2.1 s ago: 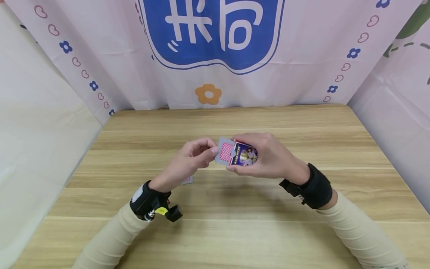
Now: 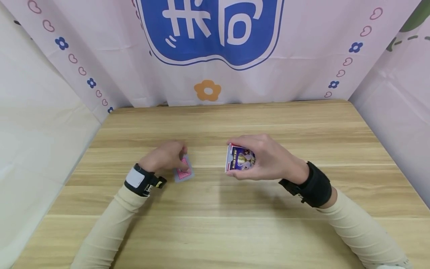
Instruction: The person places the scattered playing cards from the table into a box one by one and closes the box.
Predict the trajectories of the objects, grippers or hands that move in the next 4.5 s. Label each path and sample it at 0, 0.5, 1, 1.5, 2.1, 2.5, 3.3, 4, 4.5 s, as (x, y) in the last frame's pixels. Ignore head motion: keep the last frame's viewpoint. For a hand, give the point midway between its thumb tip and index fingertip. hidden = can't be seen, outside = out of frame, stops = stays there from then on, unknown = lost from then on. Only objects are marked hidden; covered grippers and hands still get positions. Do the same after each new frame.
red-backed playing card: (183, 169) (193, 171) (213, 162) (202, 149) (205, 153) stops
red-backed playing card: hidden (194, 178) (211, 178) stops
left hand: (182, 163) (188, 170) (213, 160) (205, 142) (208, 146) (207, 147) (208, 148) stops

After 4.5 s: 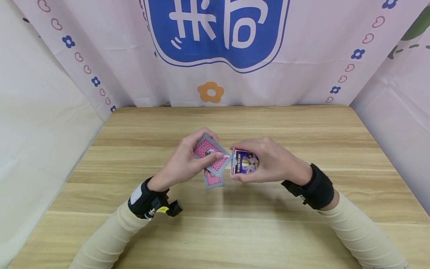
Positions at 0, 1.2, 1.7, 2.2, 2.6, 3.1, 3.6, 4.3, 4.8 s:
purple playing card box: (247, 163) (247, 161) (247, 161) (247, 161) (247, 162) (246, 162) (244, 162) (241, 159) (248, 151)
red-backed playing card: (212, 154) (211, 154) (212, 154) (212, 155) (212, 155) (213, 155) (216, 153) (217, 153) (228, 149)
right hand: (227, 164) (228, 164) (228, 163) (228, 164) (228, 163) (227, 165) (224, 163) (222, 161) (229, 153)

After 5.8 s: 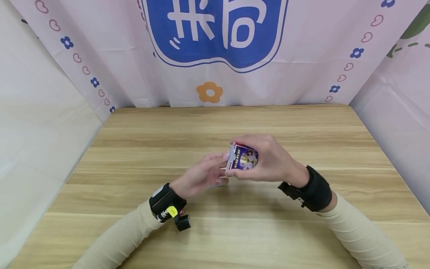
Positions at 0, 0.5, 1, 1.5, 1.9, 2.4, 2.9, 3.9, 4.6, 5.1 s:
red-backed playing card: (213, 176) (213, 173) (215, 167) (208, 151) (209, 151) (213, 152) (223, 152) (229, 154) hidden hidden
left hand: (225, 158) (207, 169) (213, 167) (209, 147) (210, 148) (214, 147) (218, 147) (222, 151) (228, 157) (227, 157)

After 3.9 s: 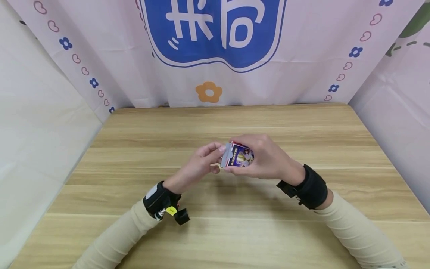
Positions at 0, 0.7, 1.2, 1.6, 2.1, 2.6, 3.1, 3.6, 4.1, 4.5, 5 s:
purple playing card box: (241, 156) (242, 154) (241, 155) (239, 154) (235, 148) (231, 155) (231, 157) (224, 158) (214, 151) stops
left hand: (221, 151) (227, 156) (226, 157) (213, 145) (214, 147) (216, 146) (218, 147) (212, 143) (208, 139) (221, 156) (223, 157)
right hand: (223, 157) (224, 156) (223, 156) (223, 142) (231, 134) (224, 142) (230, 134) (233, 134) (228, 137) stops

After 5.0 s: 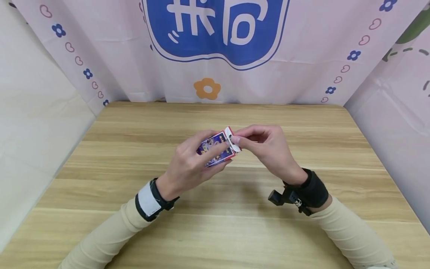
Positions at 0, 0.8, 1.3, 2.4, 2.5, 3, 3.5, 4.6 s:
purple playing card box: (216, 149) (216, 150) (218, 151) (218, 152) (218, 152) (215, 151) (215, 144) (229, 138)
left hand: (223, 155) (224, 155) (225, 155) (221, 156) (220, 156) (217, 153) (212, 148) (212, 143)
right hand: (229, 139) (227, 140) (228, 142) (226, 146) (227, 144) (220, 144) (224, 137) (220, 141)

